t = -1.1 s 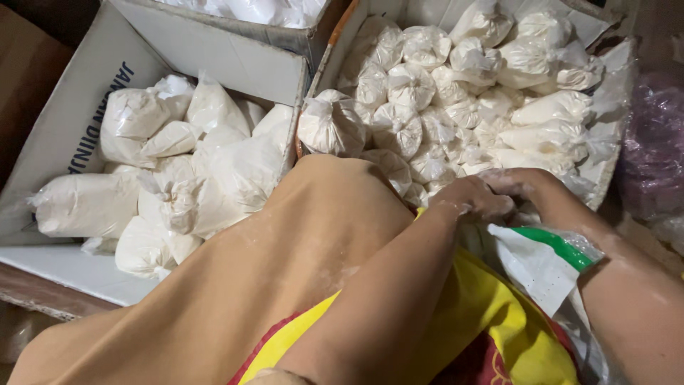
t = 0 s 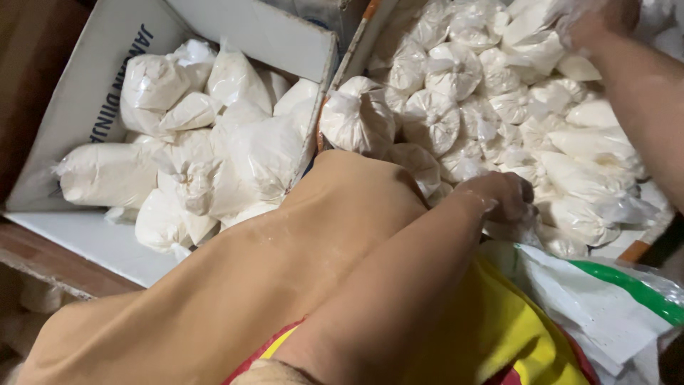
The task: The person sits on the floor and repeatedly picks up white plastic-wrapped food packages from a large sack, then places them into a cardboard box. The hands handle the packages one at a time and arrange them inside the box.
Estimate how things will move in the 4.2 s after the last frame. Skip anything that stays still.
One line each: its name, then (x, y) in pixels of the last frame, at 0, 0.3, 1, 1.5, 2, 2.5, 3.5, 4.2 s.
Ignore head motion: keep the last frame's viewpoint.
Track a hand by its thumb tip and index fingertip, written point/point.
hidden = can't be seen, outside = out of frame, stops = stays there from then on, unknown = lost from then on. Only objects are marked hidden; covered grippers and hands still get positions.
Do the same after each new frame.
large knotted plastic bag of white flour: (192, 184) (192, 184) (192, 184) (192, 184) (184, 167) (173, 174) (197, 163) (36, 106)
tied plastic bag of white flour: (537, 37) (533, 30) outside stops
left hand: (528, 212)/(528, 198) (532, 211)/(529, 195) (324, 30)/outside (137, 145)/(111, 135) (176, 171)/(169, 182) (163, 172)/(173, 195) (154, 170)/(170, 181) outside/(80, 83)

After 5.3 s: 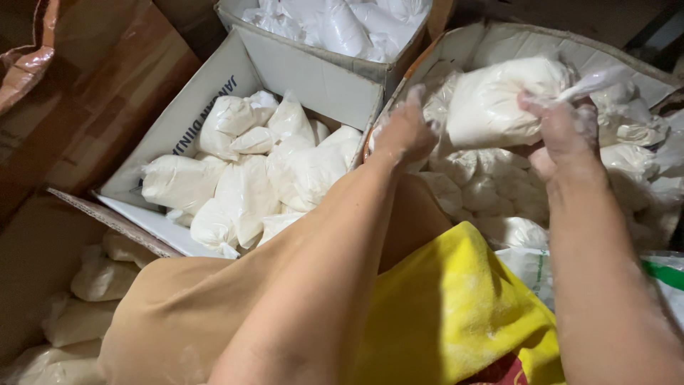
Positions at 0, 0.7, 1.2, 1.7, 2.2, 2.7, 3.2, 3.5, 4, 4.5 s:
large knotted plastic bag of white flour: (502, 103) (439, 175) (442, 183) (450, 178) (445, 184) (442, 179) hidden hidden hidden hidden
left hand: (439, 121)/(420, 86) (446, 138)/(428, 125) (433, 142)/(418, 135) (439, 150)/(442, 139) (441, 154)/(435, 145) (419, 135)/(424, 136) (405, 147)/(401, 124) (334, 147)/(329, 128) (262, 200)/(231, 201) (231, 216)/(203, 238)
right hand: (518, 97)/(521, 83) (428, 169)/(427, 156) (443, 169)/(444, 152) (460, 144)/(446, 148) (453, 150)/(444, 152) (455, 149)/(442, 154) (413, 104)/(410, 103) (333, 98)/(329, 92) (263, 184)/(264, 175) (260, 225)/(254, 193)

